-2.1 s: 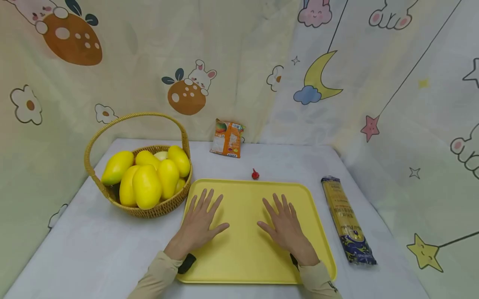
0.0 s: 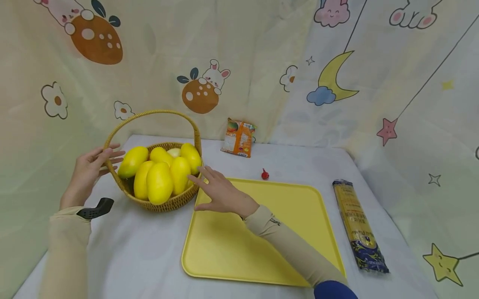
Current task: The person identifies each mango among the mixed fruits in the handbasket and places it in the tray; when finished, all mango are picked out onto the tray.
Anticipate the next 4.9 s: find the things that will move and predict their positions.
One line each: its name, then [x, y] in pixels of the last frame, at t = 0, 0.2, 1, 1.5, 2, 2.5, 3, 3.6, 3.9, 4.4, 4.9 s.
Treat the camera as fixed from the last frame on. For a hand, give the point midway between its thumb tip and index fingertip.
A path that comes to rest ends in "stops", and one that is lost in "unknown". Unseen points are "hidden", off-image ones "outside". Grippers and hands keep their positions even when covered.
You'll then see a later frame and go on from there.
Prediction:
yellow mango: [159, 183] [159, 183] [159, 185] [160, 185] [171, 176] [199, 173] [214, 189] [211, 194] stops
right hand: [192, 194] [178, 192] [156, 189] [157, 192] [170, 178] [201, 176] [213, 190] [208, 195] [209, 195] [212, 189] [201, 174]

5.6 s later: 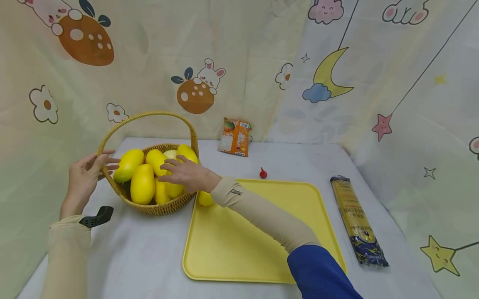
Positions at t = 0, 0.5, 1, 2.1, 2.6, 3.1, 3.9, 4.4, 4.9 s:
yellow mango: [175, 181] [174, 181] [174, 181] [208, 173] [224, 179] [232, 189] [233, 194] [233, 194] [236, 191]
right hand: [171, 182] [170, 183] [172, 185] [209, 174] [225, 179] [232, 189] [232, 195] [232, 192] [217, 177]

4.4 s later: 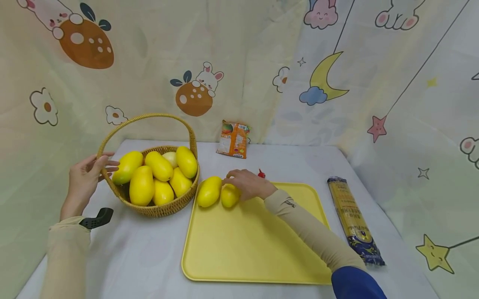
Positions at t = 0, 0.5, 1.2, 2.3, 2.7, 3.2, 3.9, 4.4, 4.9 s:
yellow mango: [141, 185] [141, 185] [141, 185] [140, 187] [140, 187] [141, 184] [155, 179] [182, 178] [206, 176]
right hand: [231, 193] [215, 178] [154, 186] [139, 194] [138, 194] [138, 190] [155, 181] [182, 183] [207, 182]

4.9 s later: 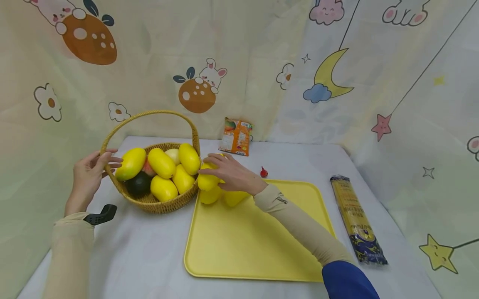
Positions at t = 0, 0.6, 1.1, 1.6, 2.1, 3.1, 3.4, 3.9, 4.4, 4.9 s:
yellow mango: [210, 174] [239, 179] [257, 184] [259, 193] [259, 197] [258, 191] stops
right hand: [209, 180] [240, 183] [258, 188] [260, 197] [259, 202] [256, 189] [242, 184] [206, 175] [184, 168] [177, 165]

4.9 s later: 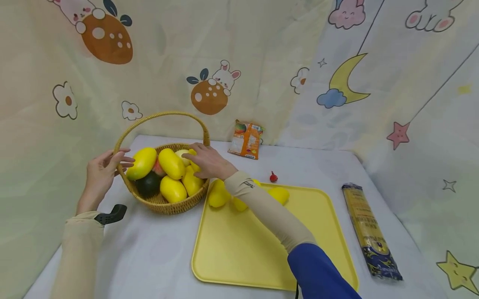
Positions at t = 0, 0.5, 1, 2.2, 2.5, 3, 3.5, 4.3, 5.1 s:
yellow mango: [195, 160] [194, 162] [196, 161] [195, 164] [193, 159] [196, 163] [227, 170] [280, 185] [302, 200]
right hand: [188, 166] [187, 167] [188, 168] [194, 170] [189, 170] [192, 174] [224, 182] [276, 194] [297, 208]

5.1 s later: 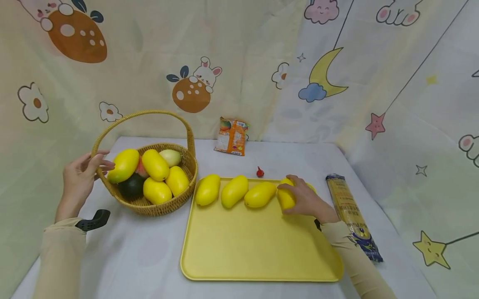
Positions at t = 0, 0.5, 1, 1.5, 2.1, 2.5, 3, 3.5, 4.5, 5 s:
right hand: [283, 202] [281, 203] [278, 191] [245, 177] [194, 171] [172, 168] [160, 160] [153, 157] [147, 163] [152, 160]

